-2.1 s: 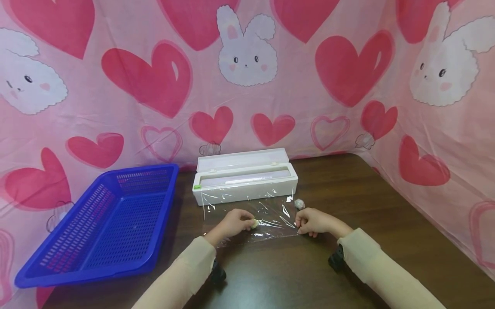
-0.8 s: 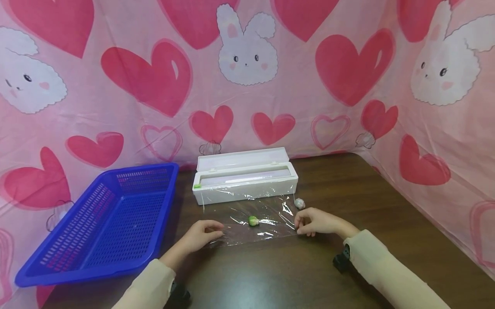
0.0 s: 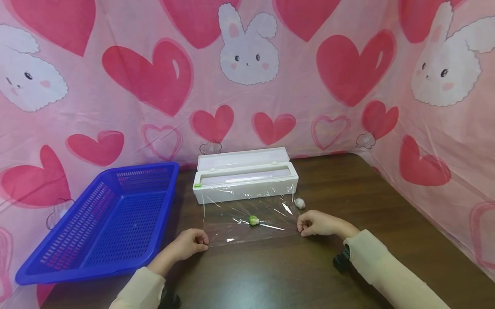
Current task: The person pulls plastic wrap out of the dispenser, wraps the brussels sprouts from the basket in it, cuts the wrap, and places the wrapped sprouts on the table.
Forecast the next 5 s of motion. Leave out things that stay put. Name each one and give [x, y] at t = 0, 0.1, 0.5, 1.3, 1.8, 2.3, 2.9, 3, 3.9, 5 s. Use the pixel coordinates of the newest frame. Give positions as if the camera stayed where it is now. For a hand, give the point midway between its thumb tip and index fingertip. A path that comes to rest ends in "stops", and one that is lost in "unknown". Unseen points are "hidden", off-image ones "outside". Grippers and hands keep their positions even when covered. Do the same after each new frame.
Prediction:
left hand: [205, 250] [205, 249] [204, 242] [206, 224] [206, 220] [206, 222] [212, 222] [212, 222] [211, 218] [211, 222]
right hand: [303, 236] [303, 236] [302, 232] [298, 212] [297, 210] [295, 212] [293, 214] stops

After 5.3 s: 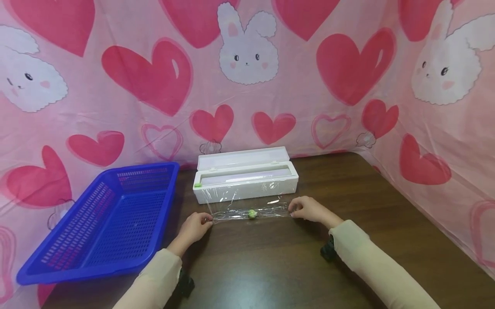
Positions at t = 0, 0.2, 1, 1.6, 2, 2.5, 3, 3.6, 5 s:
green brussels sprout: [252, 214] [252, 214] [253, 216] [253, 216] [252, 214] [253, 210] [252, 207] [253, 203] [253, 203]
left hand: [211, 224] [211, 224] [219, 217] [245, 219] [249, 218] [249, 212] [250, 208] [249, 207] [246, 207]
right hand: [292, 215] [292, 211] [289, 203] [264, 211] [257, 217] [256, 213] [256, 207] stops

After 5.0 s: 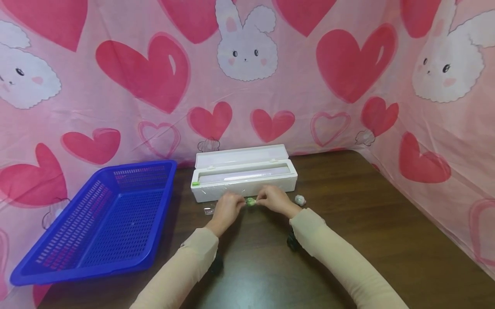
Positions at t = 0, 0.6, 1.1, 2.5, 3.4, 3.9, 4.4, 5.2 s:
clear plastic wrap sheet: [251, 202] [250, 204] [249, 205] [228, 210] stops
left hand: [244, 206] [244, 209] [244, 208] [195, 184] [194, 186] stops
right hand: [256, 205] [256, 210] [256, 207] [217, 169] [198, 180] [195, 185] [199, 184] [203, 184]

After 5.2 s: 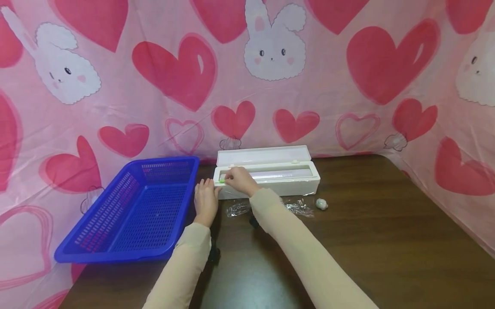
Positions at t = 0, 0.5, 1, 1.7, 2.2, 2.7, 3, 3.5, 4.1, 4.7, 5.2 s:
clear plastic wrap sheet: [245, 208] [245, 208] [245, 208] [245, 208] [245, 208] [274, 203] [273, 202] [274, 201] [273, 203] [273, 206] [272, 208]
small green slide cutter: [222, 181] [243, 180] [272, 178] [311, 175] stops
left hand: [216, 185] [214, 185] [215, 185] [215, 186] [215, 185] [222, 182] [222, 183] [224, 186] [221, 192] [221, 202] [221, 209]
right hand: [224, 181] [244, 180] [274, 178] [314, 176] [316, 173] [306, 179] [306, 180] [307, 180] [309, 186] [316, 199] [318, 214]

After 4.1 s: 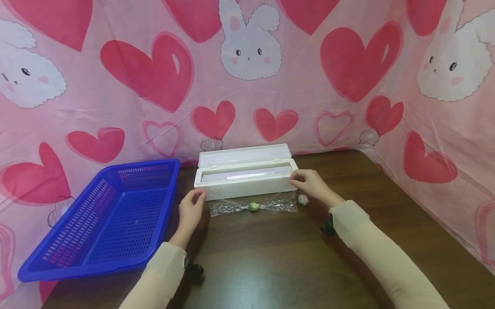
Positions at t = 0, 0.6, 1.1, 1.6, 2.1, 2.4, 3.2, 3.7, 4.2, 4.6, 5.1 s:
clear plastic wrap sheet: [253, 203] [254, 205] [253, 207] [253, 212] stops
left hand: [203, 194] [203, 204] [204, 211] [208, 222] [208, 226] [208, 226] [234, 212] [248, 207] [250, 207] [250, 211] [250, 212]
right hand: [290, 183] [297, 196] [299, 210] [298, 217] [297, 217] [297, 215] [278, 201] [259, 203] [258, 207] stops

